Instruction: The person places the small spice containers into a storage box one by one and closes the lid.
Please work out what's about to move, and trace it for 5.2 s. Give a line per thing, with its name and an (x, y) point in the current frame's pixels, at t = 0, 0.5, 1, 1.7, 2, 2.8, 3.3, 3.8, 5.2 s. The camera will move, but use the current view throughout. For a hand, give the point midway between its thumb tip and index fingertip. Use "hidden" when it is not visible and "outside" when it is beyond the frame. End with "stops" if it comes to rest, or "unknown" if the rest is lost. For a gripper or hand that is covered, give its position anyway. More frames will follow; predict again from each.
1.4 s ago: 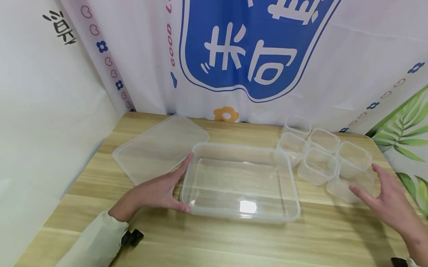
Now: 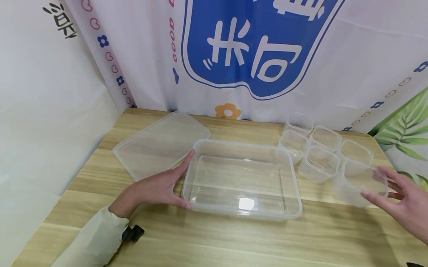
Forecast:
small clear plastic container: (360, 185) (348, 177) (297, 161) (244, 166) (230, 160) (213, 160) stops
right hand: (362, 178) (349, 171) (295, 157) (241, 161) (229, 157) (212, 157) (208, 156) (207, 155) (308, 150)

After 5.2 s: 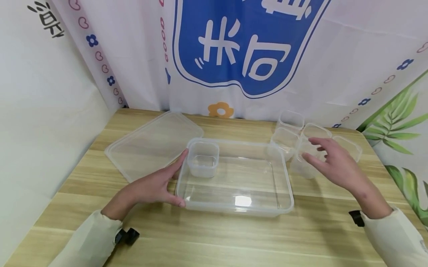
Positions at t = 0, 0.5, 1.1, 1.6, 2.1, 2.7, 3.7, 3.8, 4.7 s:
small clear plastic container: (307, 161) (307, 161) (308, 161) (308, 161) (308, 161) (310, 162) (317, 155) (316, 153) (274, 153)
right hand: (299, 147) (315, 156) (313, 159) (313, 160) (313, 159) (315, 160) (326, 154) (325, 153) (280, 152)

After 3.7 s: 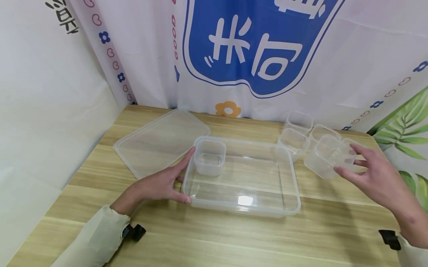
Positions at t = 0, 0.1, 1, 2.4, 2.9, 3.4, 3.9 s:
small clear plastic container: (328, 156) (326, 154) (284, 152) (226, 179) (216, 182) (210, 183) (205, 184)
right hand: (335, 156) (335, 154) (289, 153) (228, 177) (218, 179) (213, 179) (212, 180)

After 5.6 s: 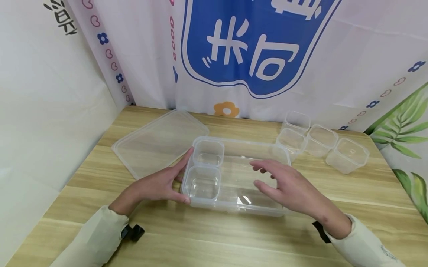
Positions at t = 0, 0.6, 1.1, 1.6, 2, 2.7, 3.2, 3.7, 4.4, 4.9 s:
small clear plastic container: (347, 156) (347, 156) (347, 156) (347, 156) (347, 156) (347, 156) (348, 155) (350, 154) (356, 153) (349, 151)
right hand: (246, 172) (292, 157) (321, 150) (344, 147) (351, 147) (349, 150) (351, 151) (355, 150) (362, 150) (354, 148)

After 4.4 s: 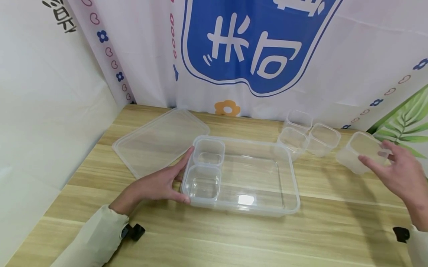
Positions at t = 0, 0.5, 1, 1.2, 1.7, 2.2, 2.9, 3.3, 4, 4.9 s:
small clear plastic container: (361, 153) (355, 149) (329, 146) (317, 145) (287, 145) (265, 150) (248, 159) (242, 159) stops
right hand: (366, 149) (357, 147) (329, 143) (316, 142) (286, 142) (262, 148) (244, 156) (239, 157) (236, 156) (236, 155)

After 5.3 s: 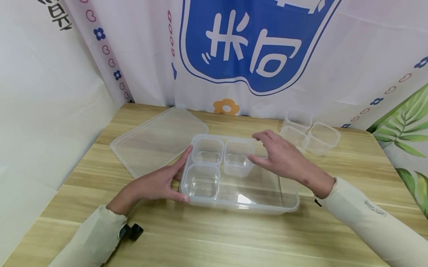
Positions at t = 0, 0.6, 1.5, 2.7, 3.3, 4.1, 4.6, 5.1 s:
small clear plastic container: (294, 138) (294, 138) (293, 140) (297, 141) (305, 137) (295, 137) (275, 152) (262, 163)
right hand: (245, 146) (284, 136) (294, 142) (297, 139) (306, 132) (298, 134) (274, 149) (262, 161)

